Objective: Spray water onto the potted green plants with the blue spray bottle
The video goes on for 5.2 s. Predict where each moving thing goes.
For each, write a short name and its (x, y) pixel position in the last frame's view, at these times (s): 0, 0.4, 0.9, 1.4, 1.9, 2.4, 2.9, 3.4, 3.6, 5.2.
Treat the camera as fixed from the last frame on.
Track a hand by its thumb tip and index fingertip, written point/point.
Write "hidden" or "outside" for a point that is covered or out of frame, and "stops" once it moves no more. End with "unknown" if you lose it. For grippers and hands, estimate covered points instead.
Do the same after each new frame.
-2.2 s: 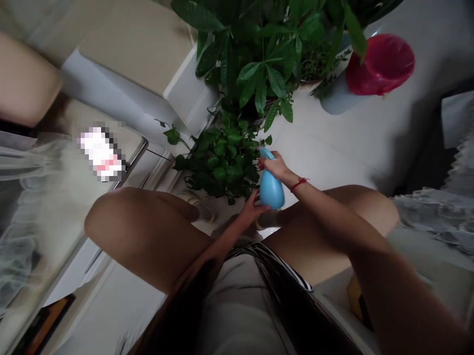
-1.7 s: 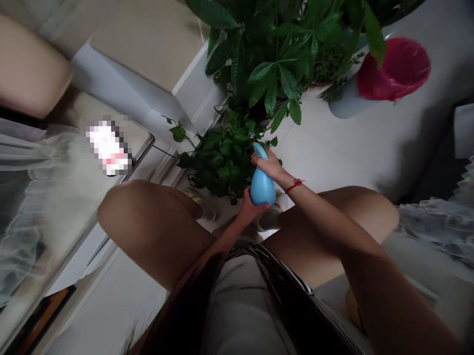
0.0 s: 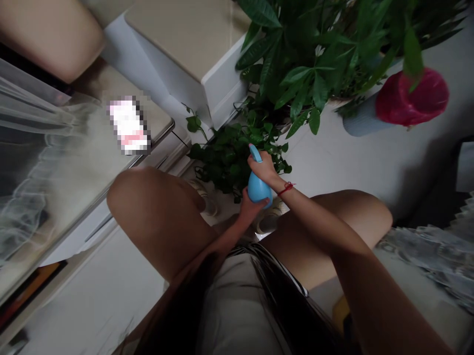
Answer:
blue spray bottle: (258, 183) (259, 185) (252, 182) (261, 184) (301, 183) (300, 176) (303, 174) (292, 172) (292, 172) (306, 189)
left hand: (271, 198)/(252, 188) (268, 199)/(251, 187) (260, 195)/(248, 186) (271, 200)/(254, 185) (275, 230)/(279, 201) (240, 222)/(243, 228) unknown
right hand: (247, 160)/(247, 162) (244, 163)/(245, 162) (237, 159)/(239, 160) (253, 157)/(254, 160) (286, 158)/(286, 156) (290, 151)/(291, 151) (287, 148)/(290, 150) (276, 145)/(279, 147) (277, 148)/(278, 149) (295, 161)/(298, 165)

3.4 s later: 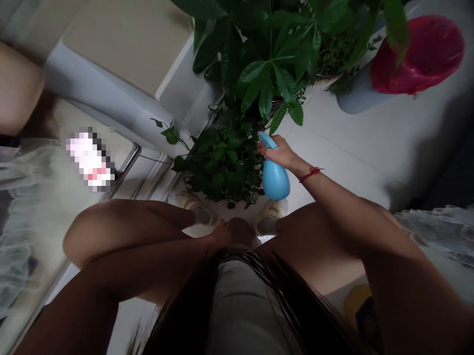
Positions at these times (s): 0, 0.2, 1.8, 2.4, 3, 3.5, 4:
blue spray bottle: (275, 176) (274, 176) (293, 191) (302, 197) (309, 199) (316, 200) (315, 197)
right hand: (254, 149)/(257, 151) (255, 152)/(256, 153) (278, 163)/(282, 166) (282, 173)/(286, 175) (289, 184)/(289, 182) (292, 185)/(293, 183) (292, 181)/(295, 179)

